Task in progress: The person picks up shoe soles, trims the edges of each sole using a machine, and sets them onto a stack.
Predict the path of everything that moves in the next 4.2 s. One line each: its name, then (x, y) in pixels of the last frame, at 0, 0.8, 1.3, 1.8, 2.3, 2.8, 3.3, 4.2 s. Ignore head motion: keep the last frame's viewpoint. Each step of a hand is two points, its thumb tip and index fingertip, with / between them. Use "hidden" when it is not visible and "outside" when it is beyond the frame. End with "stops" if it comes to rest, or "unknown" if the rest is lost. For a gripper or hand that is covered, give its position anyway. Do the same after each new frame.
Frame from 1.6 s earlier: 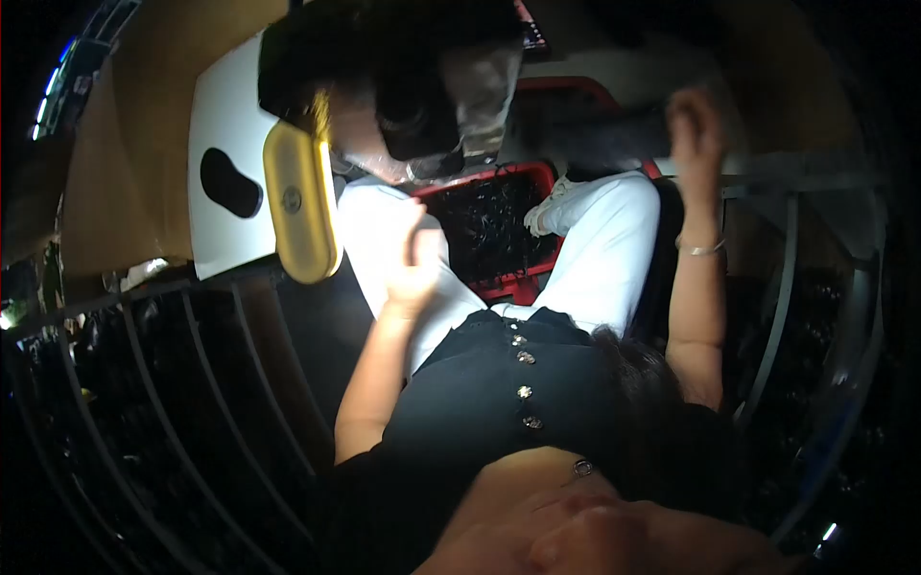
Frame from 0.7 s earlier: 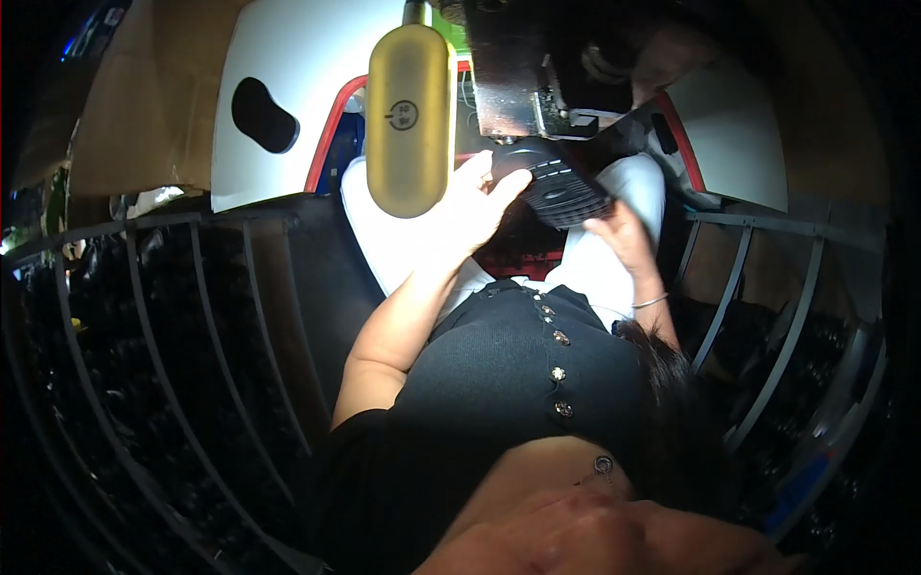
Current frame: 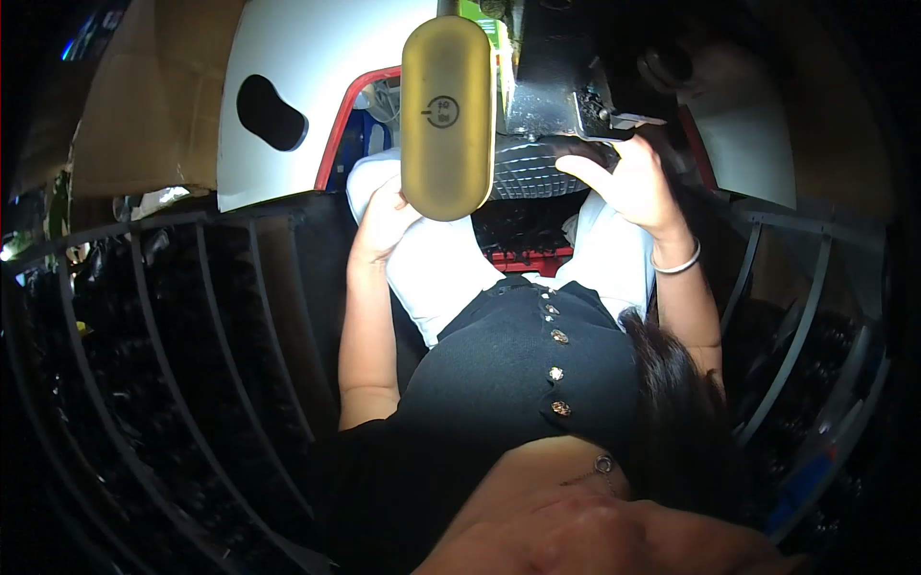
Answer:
black shoe sole: (515, 168) (575, 173) (545, 162) (508, 186) (324, 100) (299, 65) (308, 81) (312, 93)
left hand: (435, 201)/(431, 161) (532, 172)/(518, 174) (448, 176)/(444, 162) (464, 226)/(469, 196) (361, 112)/(342, 87) (318, 140)/(310, 112) (356, 161)/(317, 131) (544, 171)/(515, 183)
right hand: (564, 167)/(575, 137) (631, 208)/(632, 195) (635, 150)/(637, 128) (531, 158)/(556, 151) (663, 48)/(677, 29) outside (736, 1)/outside (531, 246)/(528, 228)

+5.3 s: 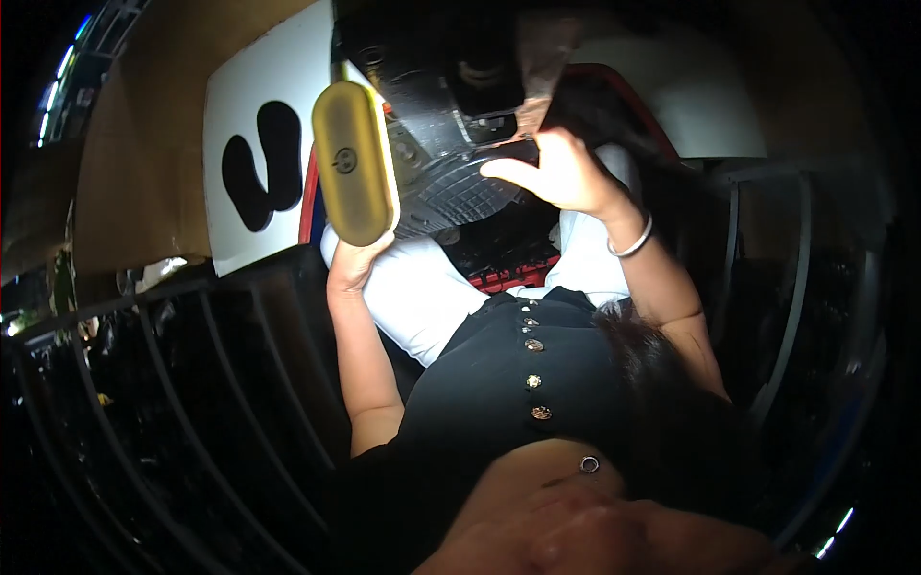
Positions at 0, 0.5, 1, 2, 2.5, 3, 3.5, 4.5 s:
black shoe sole: (453, 194) (509, 199) (525, 180) (488, 212) (243, 182) stops
black shoe sole: hidden hidden hidden hidden hidden hidden (535, 208) (534, 166)
left hand: (388, 232)/(384, 209) (504, 178)/(503, 165) (465, 193)/(456, 196) (493, 206)/(475, 170) (263, 222)/(247, 212) (351, 219)/(351, 209) (544, 208)/(529, 184) (475, 199)/(461, 179)
right hand: (486, 170)/(501, 152) (525, 215)/(511, 185) (617, 168)/(613, 153) (462, 186)/(498, 156) outside outside (536, 167)/(528, 166) (620, 149)/(623, 131)

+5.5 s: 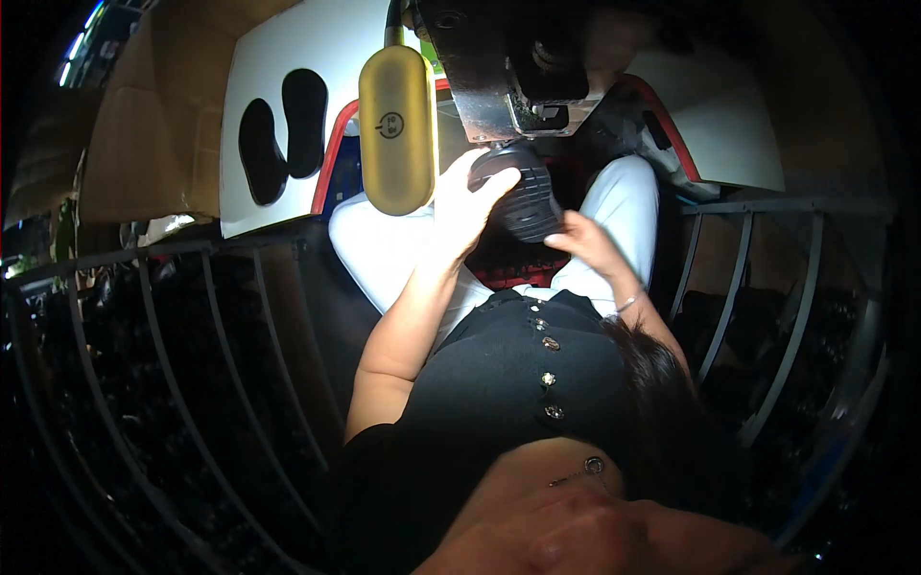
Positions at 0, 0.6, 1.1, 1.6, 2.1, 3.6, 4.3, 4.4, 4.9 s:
black shoe sole: (520, 193) (516, 173) (501, 196) (302, 127) (292, 108) (301, 120) stops
black shoe sole: hidden hidden hidden hidden hidden (575, 162) (493, 184) (513, 181) (551, 184)
left hand: (516, 174)/(507, 154) (416, 183)/(412, 179) (485, 239)/(491, 218) (308, 149)/(298, 124) (350, 165)/(343, 153) (494, 182)/(490, 167) (463, 224)/(469, 201) (511, 200)/(512, 181) (507, 174)/(503, 166)
right hand: (548, 239)/(549, 231) (585, 161)/(591, 134) (498, 172)/(509, 156) (679, 1)/outside outside (658, 133)/(658, 101) (514, 166)/(519, 153) (516, 163)/(504, 149) (609, 222)/(607, 213)

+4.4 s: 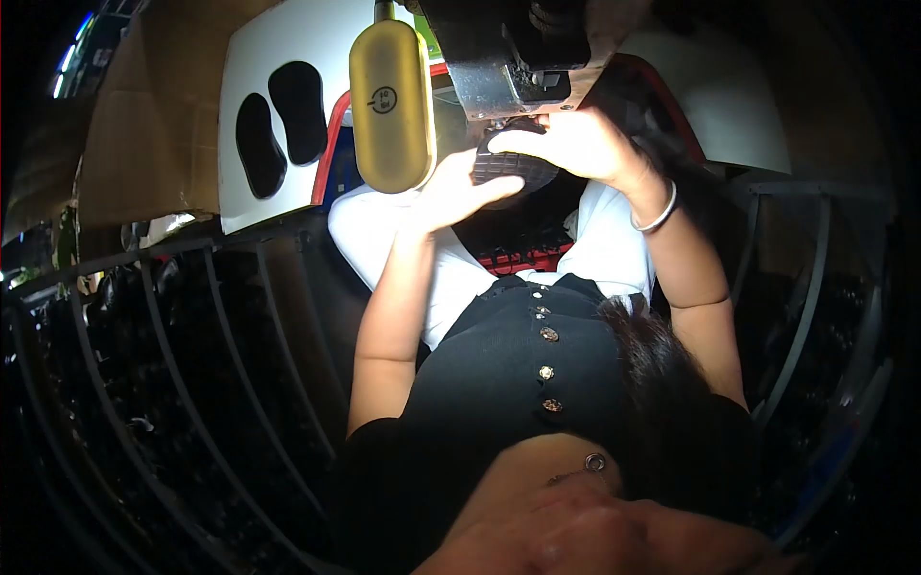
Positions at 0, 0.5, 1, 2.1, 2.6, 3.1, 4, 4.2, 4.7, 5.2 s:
black shoe sole: (514, 162) (554, 165) (502, 158) (245, 153) (255, 145) stops
black shoe sole: hidden hidden hidden hidden hidden (689, 40) (545, 175) (529, 182) (551, 148) (484, 170)
left hand: (512, 183)/(513, 164) (507, 156)/(503, 148) (417, 185)/(418, 174) (259, 198)/(256, 171) (354, 223)/(355, 210) (491, 198)/(482, 174) (539, 156)/(536, 141) (520, 163)/(519, 148) (481, 177)/(473, 161) (472, 203)/(469, 175)
right hand: (516, 145)/(503, 131) (613, 204)/(611, 194) (570, 145)/(574, 116) (678, 6)/outside outside (680, 59)/(704, 33) (540, 238)/(533, 219) (540, 244)/(533, 229) (642, 142)/(647, 124) (527, 150)/(528, 133)

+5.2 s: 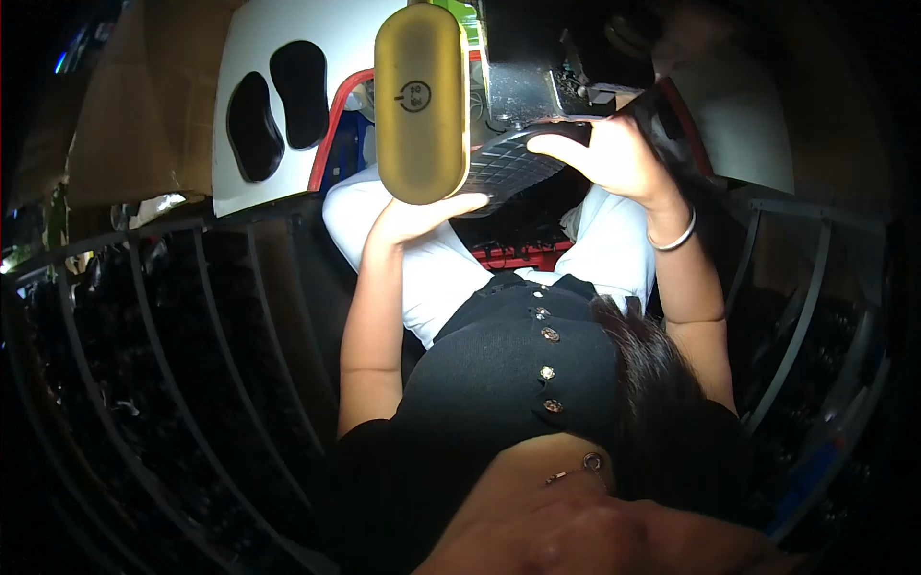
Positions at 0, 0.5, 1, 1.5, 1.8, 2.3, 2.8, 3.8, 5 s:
black shoe sole: (497, 170) (546, 174) (541, 155) (494, 181) (410, 135) (299, 90) (295, 98) stops
black shoe sole: hidden hidden hidden hidden hidden hidden (565, 180) (577, 145) (558, 166)
left hand: (477, 199)/(476, 171) (530, 158)/(515, 137) (444, 165)/(442, 166) (456, 225)/(463, 192) (516, 170)/(516, 143) (319, 141)/(312, 117) (572, 201)/(556, 157) (486, 169)/(477, 152) (514, 154)/(501, 143)
right hand: (542, 152)/(543, 134) (583, 219)/(579, 197) (635, 135)/(634, 111) (537, 156)/(554, 147) (536, 150)/(534, 126) (708, 15)/(713, 9) (593, 179)/(593, 150) (663, 116)/(674, 80) (609, 216)/(605, 200)

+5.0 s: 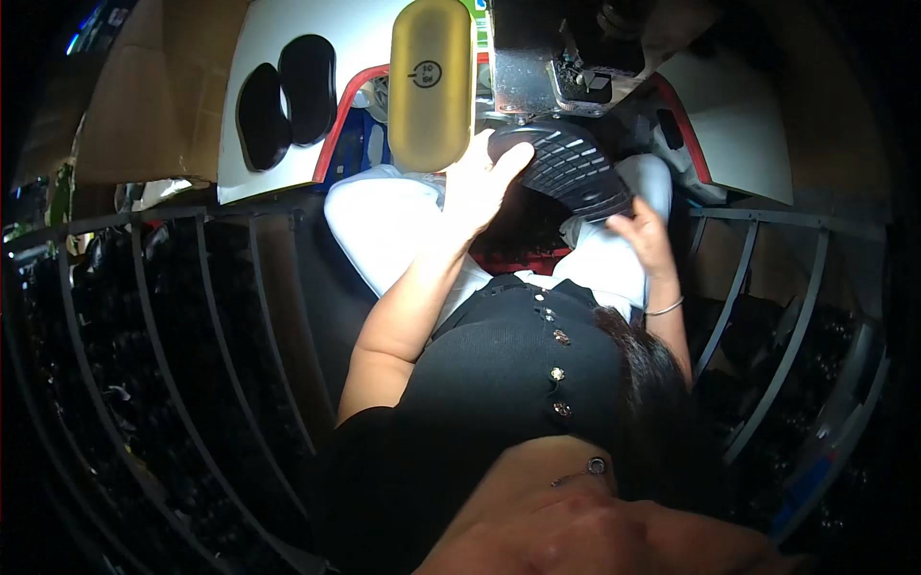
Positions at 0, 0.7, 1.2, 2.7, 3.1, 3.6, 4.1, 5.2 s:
black shoe sole: (563, 168) (501, 165) (537, 181) (256, 116) stops
black shoe sole: hidden hidden hidden (565, 193) (544, 177) (576, 157) (504, 160) (563, 153)
left hand: (520, 152)/(508, 142) (416, 192)/(427, 178) (510, 163)/(511, 137) (570, 206)/(557, 175) (553, 159)/(541, 162) (514, 166)/(506, 149) (432, 198)/(430, 170) (483, 161)/(473, 162)
right hand: (610, 219)/(607, 204) (556, 153)/(573, 145) (548, 125)/(556, 114) (584, 166)/(579, 145) (531, 237)/(525, 220) (654, 175)/(658, 159) (554, 150)/(564, 125) (654, 137)/(657, 115)

